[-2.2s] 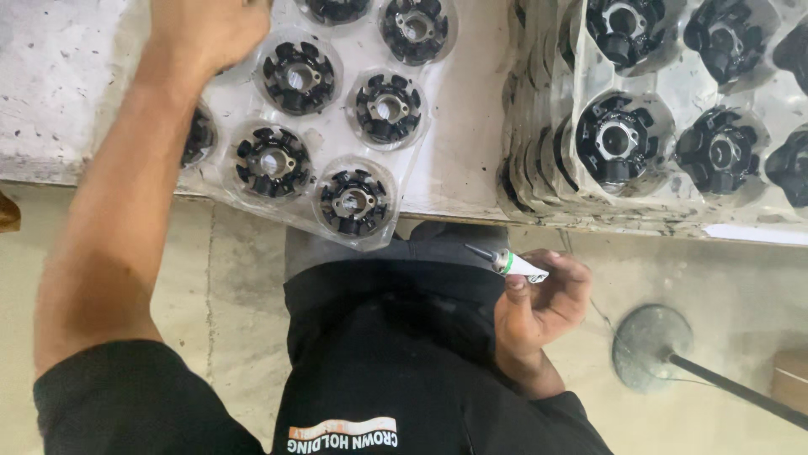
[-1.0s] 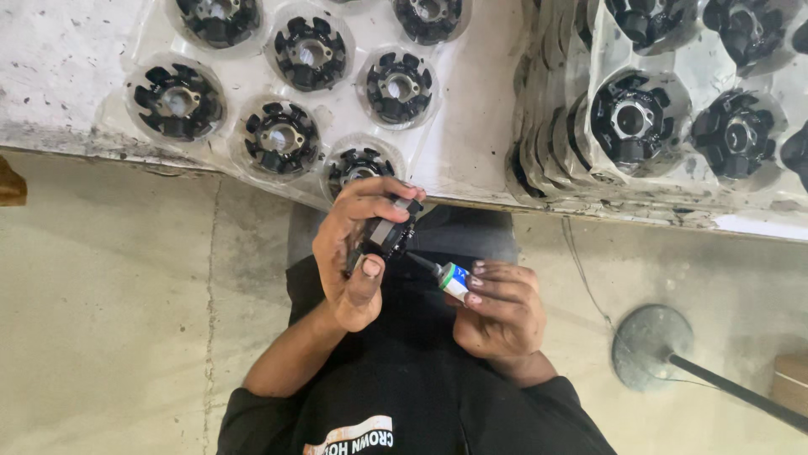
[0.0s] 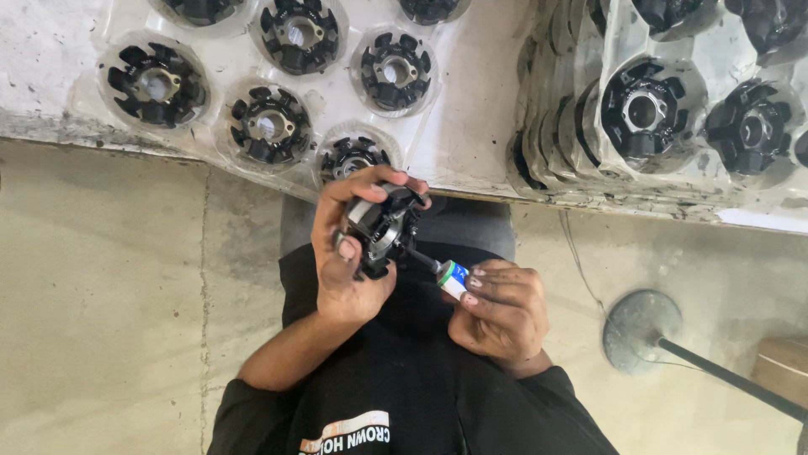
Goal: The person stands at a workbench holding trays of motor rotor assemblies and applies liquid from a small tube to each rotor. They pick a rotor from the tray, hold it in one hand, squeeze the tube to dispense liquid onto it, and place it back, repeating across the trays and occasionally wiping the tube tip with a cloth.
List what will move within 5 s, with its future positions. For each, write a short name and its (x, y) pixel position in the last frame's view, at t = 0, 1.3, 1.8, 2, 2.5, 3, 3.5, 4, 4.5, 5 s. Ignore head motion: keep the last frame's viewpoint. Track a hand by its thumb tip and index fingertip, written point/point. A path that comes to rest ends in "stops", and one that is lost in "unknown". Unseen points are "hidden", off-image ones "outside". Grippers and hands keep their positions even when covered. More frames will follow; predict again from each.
small glue tube with black nozzle: (452, 278) (476, 231) (445, 169) (446, 170) (453, 162) (450, 192) (457, 272) (457, 272) (457, 272) (465, 263)
black rotor with metal hub: (385, 231) (339, 116) hidden hidden hidden outside stops
black rotor with metal hub: hidden hidden hidden hidden hidden (315, 144) (397, 213) (406, 224) (405, 214) (395, 211)
left hand: (349, 242)/(379, 198) (275, 83)/(334, 63) unknown
right hand: (452, 279)/(474, 296) (469, 236)/(497, 243) (446, 174)/(462, 183) (448, 174)/(462, 182) (450, 166)/(468, 174) (445, 196)/(470, 203) (452, 276)/(480, 290) (455, 275)/(476, 292) (457, 274)/(476, 291) (461, 269)/(487, 285)

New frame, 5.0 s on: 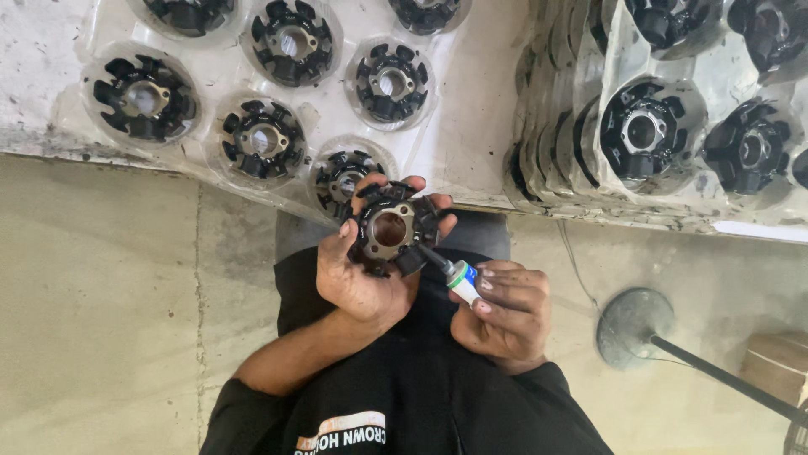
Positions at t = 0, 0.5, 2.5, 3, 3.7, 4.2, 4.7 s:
small glue tube with black nozzle: (461, 279) (459, 276) (445, 173) (448, 167) (446, 280) stops
black rotor with metal hub: hidden hidden hidden (361, 42) (374, 231) (390, 247) (395, 240)
right hand: (456, 284)/(483, 303) (458, 280)/(478, 297) (452, 183)/(459, 187) (447, 175)/(474, 173) (443, 292)/(475, 303) (440, 292)/(461, 311) (441, 293)/(464, 312)

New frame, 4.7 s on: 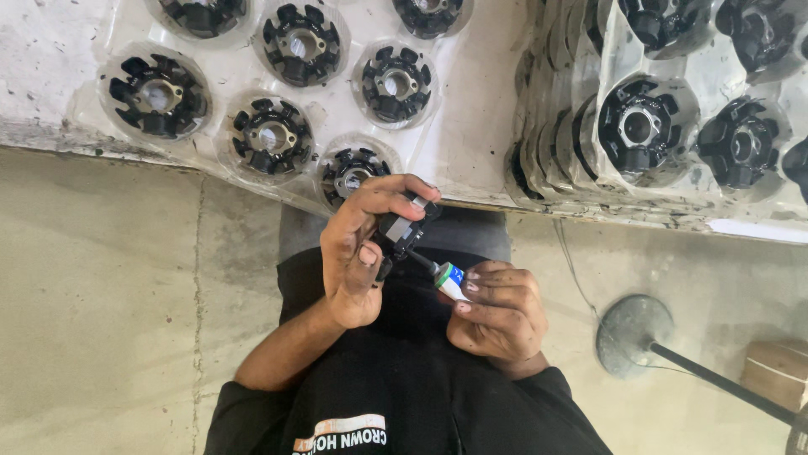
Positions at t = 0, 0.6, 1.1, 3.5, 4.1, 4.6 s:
small glue tube with black nozzle: (449, 281) (462, 280) (463, 271) (449, 179) (461, 200) (481, 272)
black rotor with metal hub: (399, 235) (388, 226) (396, 225) outside stops
black rotor with metal hub: hidden hidden hidden hidden (355, 139) (417, 218)
left hand: (368, 250)/(414, 212) (345, 229)/(380, 183) (353, 213)/(392, 177) unknown
right hand: (444, 287)/(467, 304) (462, 286)/(483, 306) (462, 275)/(481, 297) (447, 182)/(462, 182) (460, 201)/(480, 210) (481, 272)/(511, 287)

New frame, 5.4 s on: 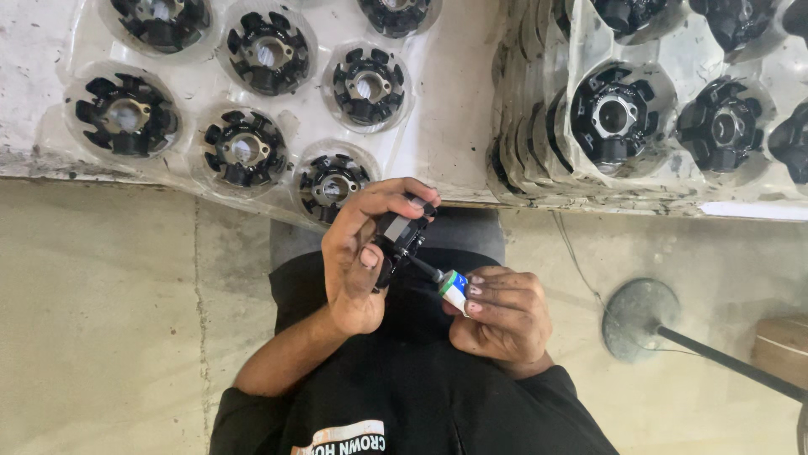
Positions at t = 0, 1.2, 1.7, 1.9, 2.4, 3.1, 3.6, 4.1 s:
small glue tube with black nozzle: (453, 288) (458, 277) (479, 283) (438, 208) (423, 190) (421, 182) (435, 208) (445, 280)
black rotor with metal hub: (398, 238) (391, 227) (373, 169) (336, 20) hidden hidden hidden hidden
black rotor with metal hub: (395, 6) (395, 6) (395, 6) (395, 6) (395, 6) (404, 7) (391, 170) (375, 248)
left hand: (371, 252)/(412, 208) (348, 207)/(392, 183) (316, 145)/(371, 125) (285, 12)/(331, 2) unknown
right hand: (457, 293)/(475, 305) (444, 296)/(483, 298) (463, 283)/(499, 296) (435, 214)/(452, 226) (422, 198)/(430, 202) (416, 187)/(432, 193) (437, 211)/(458, 210) (443, 293)/(471, 279)

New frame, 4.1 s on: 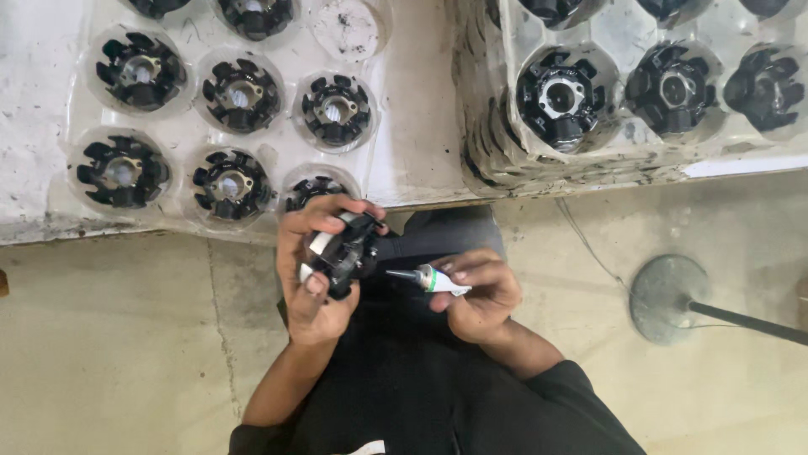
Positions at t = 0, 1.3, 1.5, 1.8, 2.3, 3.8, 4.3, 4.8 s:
small glue tube with black nozzle: (436, 279) (441, 294) (440, 295) (439, 294) (452, 294) (395, 204) stops
black rotor with metal hub: (343, 253) (375, 250) (374, 248) (366, 248) (372, 249) hidden (353, 40) (353, 40)
left hand: (321, 276)/(334, 222) (370, 271)/(387, 226) (367, 269)/(382, 227) (326, 256)/(357, 219) (332, 247)/(364, 204) unknown
right hand: (435, 293)/(461, 275) (443, 295)/(460, 307) (441, 294)/(459, 307) (438, 293)/(456, 305) (448, 295)/(472, 303) (392, 205)/(408, 211) (389, 208)/(397, 209) (390, 205)/(401, 206)

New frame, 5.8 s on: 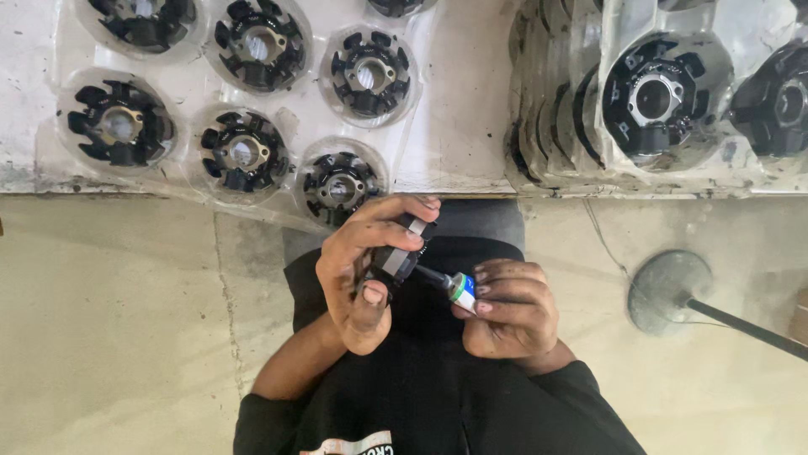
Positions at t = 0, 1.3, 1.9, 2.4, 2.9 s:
small glue tube with black nozzle: (462, 291) (473, 293) (475, 296) (464, 287) (442, 186)
black rotor with metal hub: (399, 254) (394, 243) (396, 248) (391, 238) hidden
left hand: (380, 288)/(413, 235) (331, 237)/(376, 192) (348, 238)/(389, 207) (340, 217)/(385, 185) unknown
right hand: (455, 295)/(484, 304) (462, 303)/(493, 309) (458, 304)/(494, 312) (455, 294)/(487, 299) (439, 188)/(454, 199)

